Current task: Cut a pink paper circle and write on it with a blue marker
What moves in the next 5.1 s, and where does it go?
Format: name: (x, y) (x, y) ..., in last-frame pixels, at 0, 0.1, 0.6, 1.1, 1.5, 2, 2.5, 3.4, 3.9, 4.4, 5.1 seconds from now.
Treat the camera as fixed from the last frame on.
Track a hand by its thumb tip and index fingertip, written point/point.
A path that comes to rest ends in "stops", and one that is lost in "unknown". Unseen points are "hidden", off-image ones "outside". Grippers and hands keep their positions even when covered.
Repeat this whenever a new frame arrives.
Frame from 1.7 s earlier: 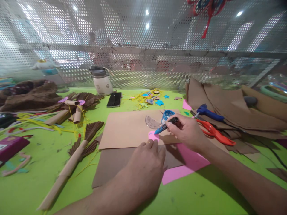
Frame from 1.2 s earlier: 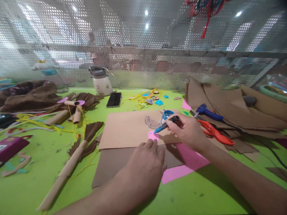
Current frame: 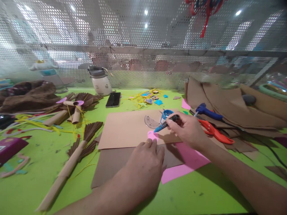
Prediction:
right hand: (166, 121)/(167, 125) (165, 122)/(167, 126) (165, 123)/(167, 128) (166, 122)/(166, 126) (166, 124)/(166, 128) (165, 123)/(166, 127) (166, 122)/(168, 127) (172, 116)/(174, 122) (165, 123)/(165, 126) stops

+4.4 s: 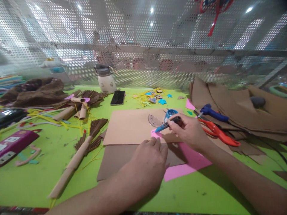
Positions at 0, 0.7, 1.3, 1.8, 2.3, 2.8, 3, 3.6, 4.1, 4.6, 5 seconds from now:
blue and black marker: (167, 124) (168, 124) (167, 125) (186, 107) (182, 108) (182, 112) (169, 123) (167, 125) stops
left hand: (169, 162)/(166, 150) (168, 161)/(165, 151) (168, 161)/(166, 149) (168, 162)/(163, 155) (167, 162)/(164, 155) (168, 161)/(165, 155) (168, 161)/(166, 152) stops
right hand: (168, 122)/(168, 125) (169, 121)/(169, 125) (168, 123)/(169, 127) (189, 103)/(189, 106) (178, 106)/(180, 112) (186, 108)/(185, 112) (171, 120)/(171, 125) (168, 122)/(168, 125) stops

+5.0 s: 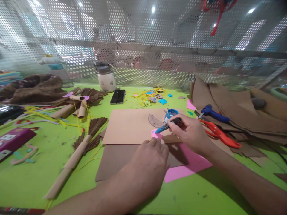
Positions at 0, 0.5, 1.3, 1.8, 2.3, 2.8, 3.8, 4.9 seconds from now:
blue and black marker: (168, 125) (171, 122) (165, 127) (168, 124) (165, 126) (165, 126) (167, 125) (172, 121)
right hand: (169, 123)/(169, 127) (173, 120)/(172, 122) (167, 125)/(166, 126) (169, 122)/(168, 124) (167, 124)/(166, 126) (166, 125)/(166, 126) (168, 123)/(169, 127) (175, 118)/(175, 122)

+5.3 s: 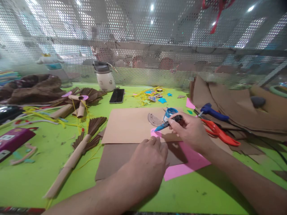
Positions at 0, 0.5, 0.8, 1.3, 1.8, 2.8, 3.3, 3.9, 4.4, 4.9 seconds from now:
blue and black marker: (168, 123) (165, 125) (165, 125) (167, 124) (169, 124) (181, 109) (184, 106) (165, 125) (166, 123) (188, 105)
right hand: (169, 120)/(170, 125) (166, 122)/(166, 124) (165, 123)/(166, 125) (168, 121)/(170, 127) (169, 121)/(171, 127) (178, 107)/(181, 112) (185, 103)/(187, 108) (166, 122)/(166, 125) (167, 120)/(167, 124) (192, 100)/(192, 105)

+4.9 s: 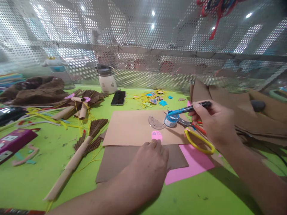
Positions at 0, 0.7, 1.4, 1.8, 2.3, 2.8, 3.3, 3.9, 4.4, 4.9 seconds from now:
blue and black marker: (189, 109) (190, 108) (194, 109) (172, 123) (167, 127) (166, 127) (167, 127) (169, 126) (171, 124) (168, 125)
right hand: (193, 104)/(193, 108) (193, 103)/(194, 109) (197, 103)/(199, 109) (174, 118)/(177, 125) (167, 123)/(171, 130) (167, 124)/(170, 130) (168, 123)/(172, 130) (170, 121)/(172, 128) (172, 119)/(174, 126) (169, 121)/(173, 128)

